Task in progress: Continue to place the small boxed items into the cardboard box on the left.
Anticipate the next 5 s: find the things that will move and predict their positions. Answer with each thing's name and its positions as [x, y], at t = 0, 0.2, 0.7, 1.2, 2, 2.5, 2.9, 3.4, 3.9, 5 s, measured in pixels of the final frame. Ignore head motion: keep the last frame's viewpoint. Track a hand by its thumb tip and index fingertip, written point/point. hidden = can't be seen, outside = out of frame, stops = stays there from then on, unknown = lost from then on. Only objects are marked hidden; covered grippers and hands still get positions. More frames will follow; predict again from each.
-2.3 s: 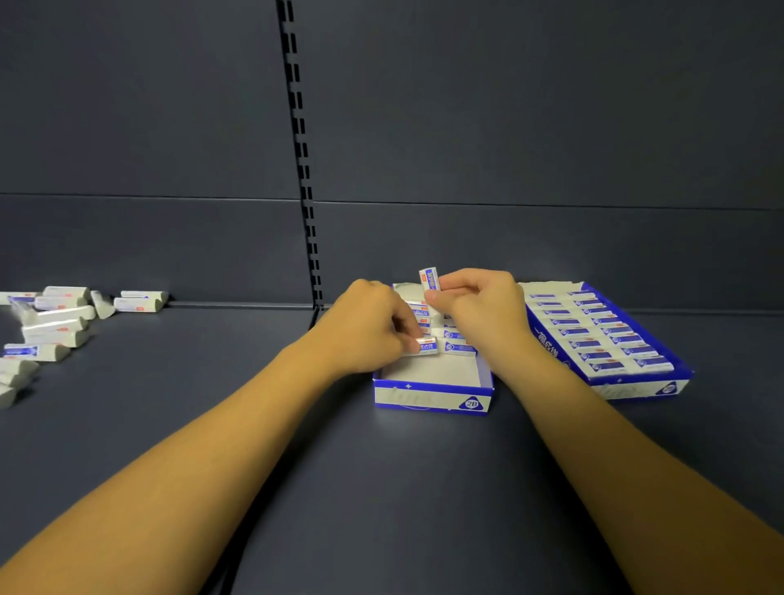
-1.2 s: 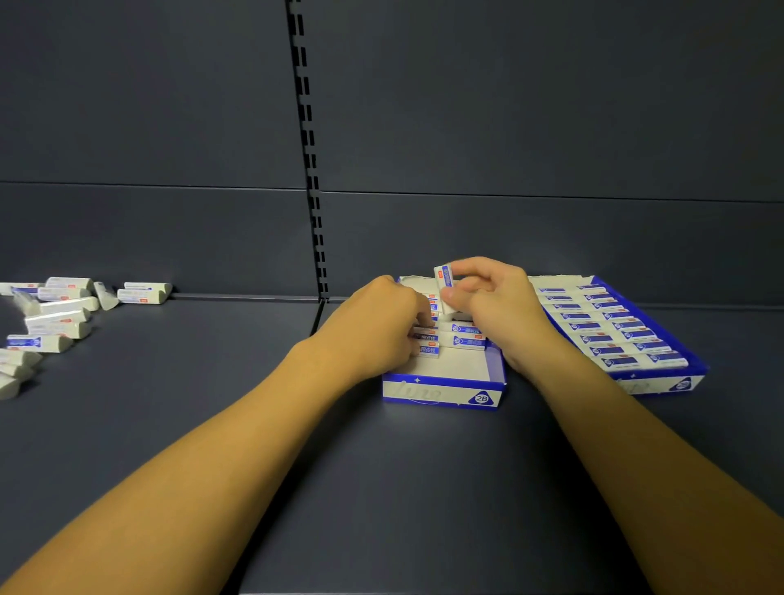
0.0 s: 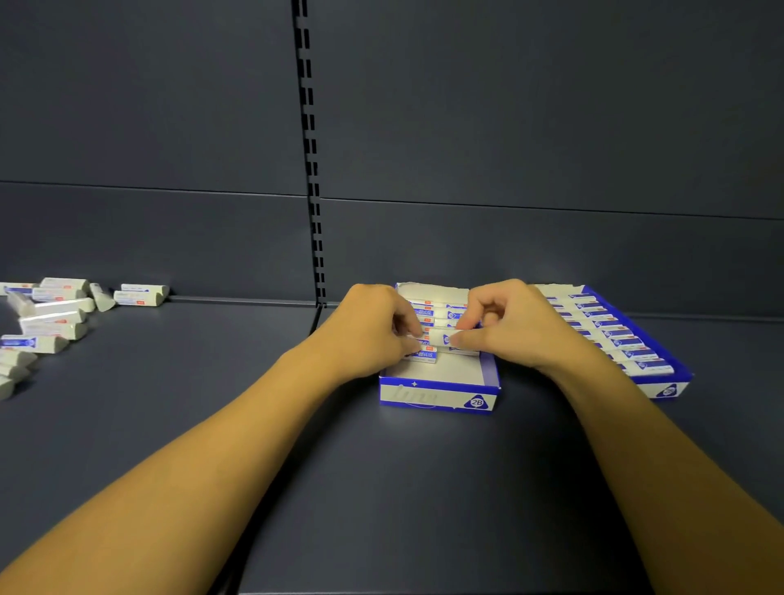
small white and blue boxed eraser: [446, 339] [451, 338] [455, 342] [454, 349] [456, 356] [467, 359] stops
left hand: [418, 337]/[420, 330] [395, 304]/[403, 300] [396, 308]/[395, 305] [392, 306]/[393, 304] [396, 307]/[395, 301] [383, 287]/[386, 292] [282, 307]/[267, 324] outside outside outside
right hand: [447, 337]/[465, 334] [456, 339]/[470, 336] [463, 334]/[456, 327] [459, 344]/[461, 341] [458, 347]/[459, 338] [469, 335]/[468, 331] [459, 276]/[453, 285] [291, 313]/[288, 315] outside outside

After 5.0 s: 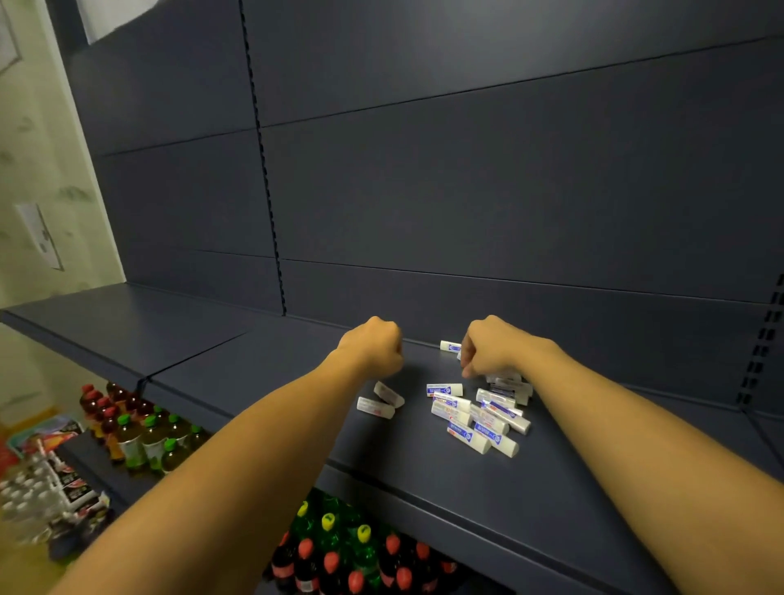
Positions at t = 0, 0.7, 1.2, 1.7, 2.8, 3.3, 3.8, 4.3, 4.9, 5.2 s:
small white and blue boxed eraser: [445, 390] [445, 390] [460, 404] [486, 349] outside outside outside outside outside outside
small white and blue boxed eraser: hidden [462, 358] [482, 338] [527, 350] outside outside outside outside outside outside
left hand: [390, 353]/[388, 359] [430, 371]/[429, 374] [449, 406]/[455, 403] [474, 362]/[475, 351] outside outside outside outside outside outside
right hand: [468, 377]/[467, 371] [467, 359]/[467, 356] [494, 350]/[493, 350] [544, 364]/[541, 360] outside outside outside outside outside outside

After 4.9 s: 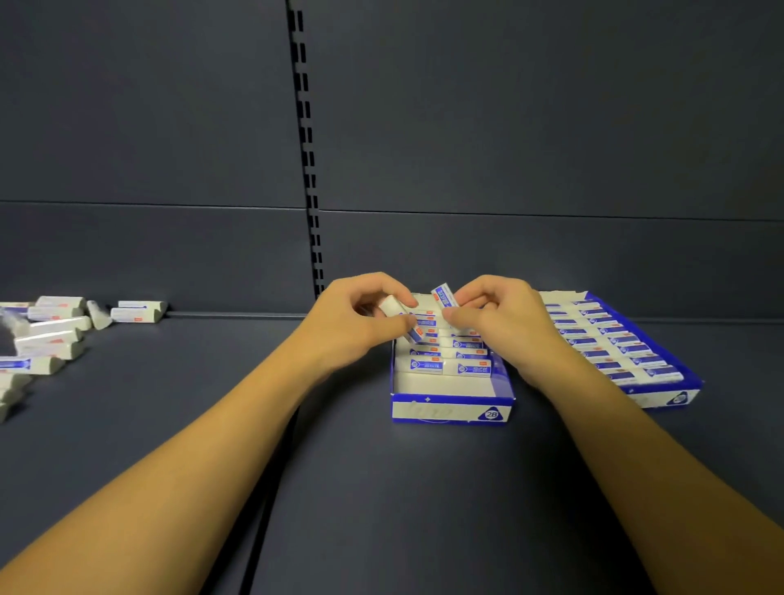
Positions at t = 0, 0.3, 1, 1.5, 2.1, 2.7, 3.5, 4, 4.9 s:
small white and blue boxed eraser: [399, 317] [428, 347] [428, 377] [433, 379] [431, 379] [431, 377] [431, 379] [427, 380] hidden
small white and blue boxed eraser: [446, 298] [450, 298] [445, 304] [458, 308] [464, 351] [462, 371] [457, 380] [478, 384] hidden
left hand: [411, 321]/[409, 310] [429, 342]/[416, 339] [433, 365]/[423, 359] [432, 368]/[426, 365] [426, 368]/[423, 369] [423, 365]/[423, 364] [428, 373]/[424, 356] [298, 313]/[296, 315] outside
right hand: [442, 308]/[453, 300] [446, 309]/[457, 302] [440, 314]/[452, 305] [449, 316]/[454, 297] [448, 358]/[457, 345] [458, 378]/[465, 361] [457, 389]/[465, 371] [407, 311]/[412, 303] [61, 372]/[77, 366]

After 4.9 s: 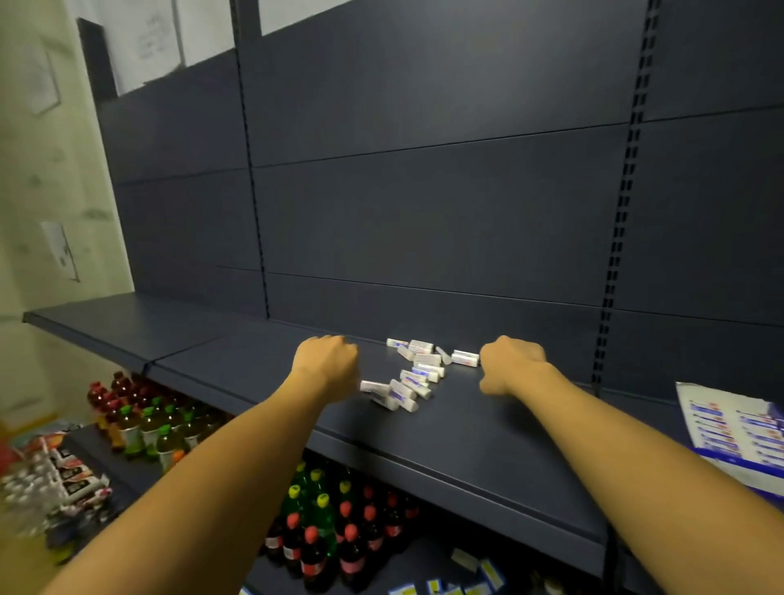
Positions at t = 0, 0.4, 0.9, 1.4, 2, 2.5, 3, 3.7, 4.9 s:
small white and blue boxed eraser: [397, 343] [397, 343] [397, 343] [406, 345] [391, 339] [379, 336] [375, 335] [389, 321] [440, 351]
small white and blue boxed eraser: [464, 361] [464, 361] [464, 361] [464, 361] hidden hidden hidden [451, 339] [491, 378]
small white and blue boxed eraser: [443, 356] [443, 356] [443, 356] [443, 356] [443, 356] [441, 360] [459, 367] [484, 367] [484, 367]
left hand: [351, 363]/[345, 362] [338, 351]/[330, 359] [364, 340]/[371, 338] [394, 339]/[399, 339] [384, 334]/[381, 336] [373, 331]/[369, 332] [365, 332]/[362, 333] [385, 323]/[391, 319] [433, 351]/[436, 349]
right hand: [494, 377]/[493, 376] [446, 357]/[446, 356] [444, 332]/[444, 330] [475, 329]/[467, 328] [447, 351]/[443, 353] [445, 355]/[431, 353] [460, 361]/[446, 360] [457, 335]/[447, 333] [481, 384]/[491, 382]

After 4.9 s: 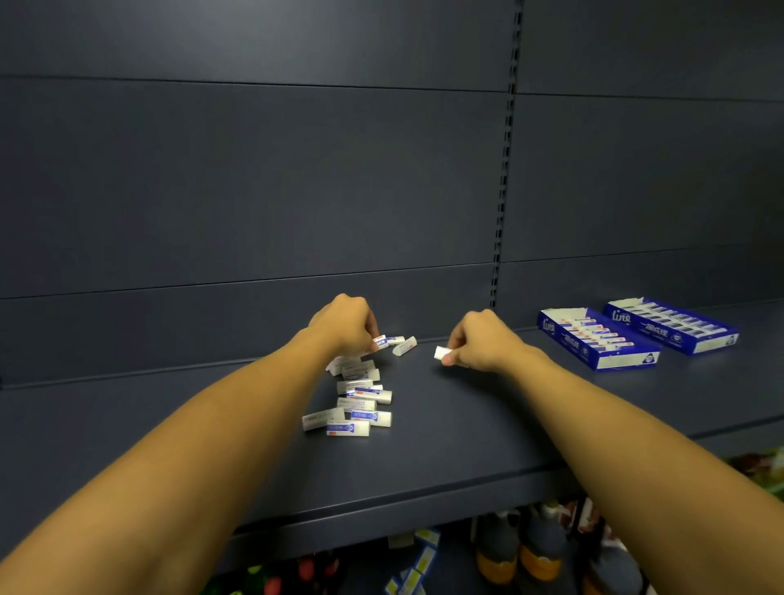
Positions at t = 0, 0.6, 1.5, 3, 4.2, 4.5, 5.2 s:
small white and blue boxed eraser: [379, 342] [536, 341] [600, 308] [604, 353] stops
small white and blue boxed eraser: [443, 353] [592, 339] [615, 308] [601, 326] [616, 345] [612, 348] [611, 348]
left hand: [372, 345]/[373, 342] [516, 341]/[519, 341] [597, 313]/[596, 309] [600, 350]/[599, 345] stops
right hand: [443, 363]/[449, 358] [602, 342]/[601, 340] [625, 310]/[618, 303] [607, 327]/[601, 319] [614, 344]/[613, 336] [614, 345]/[607, 338] [613, 344]/[607, 340]

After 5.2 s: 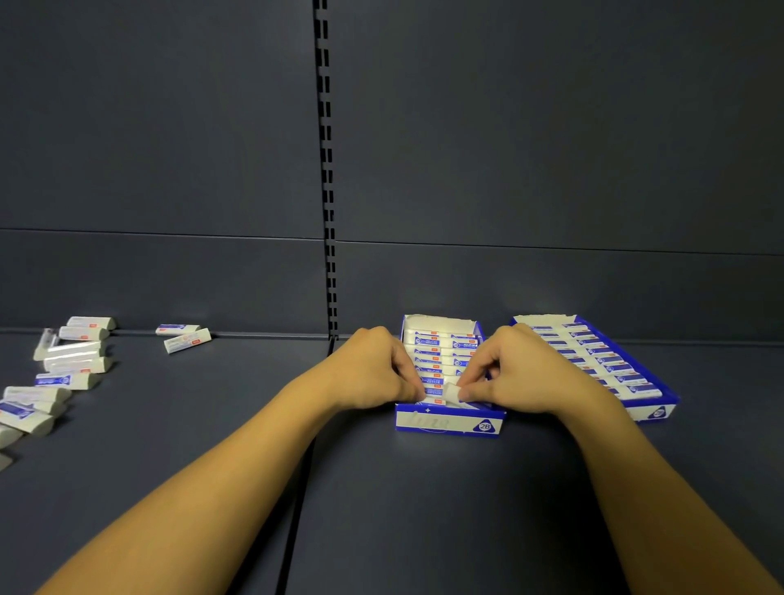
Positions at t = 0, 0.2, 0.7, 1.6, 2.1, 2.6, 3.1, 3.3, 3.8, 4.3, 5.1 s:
small white and blue boxed eraser: [45, 345] [45, 345] [45, 345] [45, 345] [45, 345] [45, 345] [45, 345] [45, 345] [48, 348] [39, 353] [24, 354]
left hand: [422, 393]/[423, 390] [422, 393]/[420, 388] [425, 390]/[422, 389] [246, 332]/[228, 353] [1, 368]/outside outside outside outside [19, 336]/[36, 335] [10, 340]/[23, 342] [10, 353]/[19, 350]
right hand: [454, 391]/[453, 381] [458, 395]/[458, 390] [458, 399]/[456, 392] [374, 347]/[360, 337] [199, 359]/[203, 347] [71, 403]/[83, 392] [91, 338]/[95, 334] [106, 314]/[103, 308] [123, 316]/[113, 314] [109, 323]/[97, 332] [85, 342]/[78, 342]

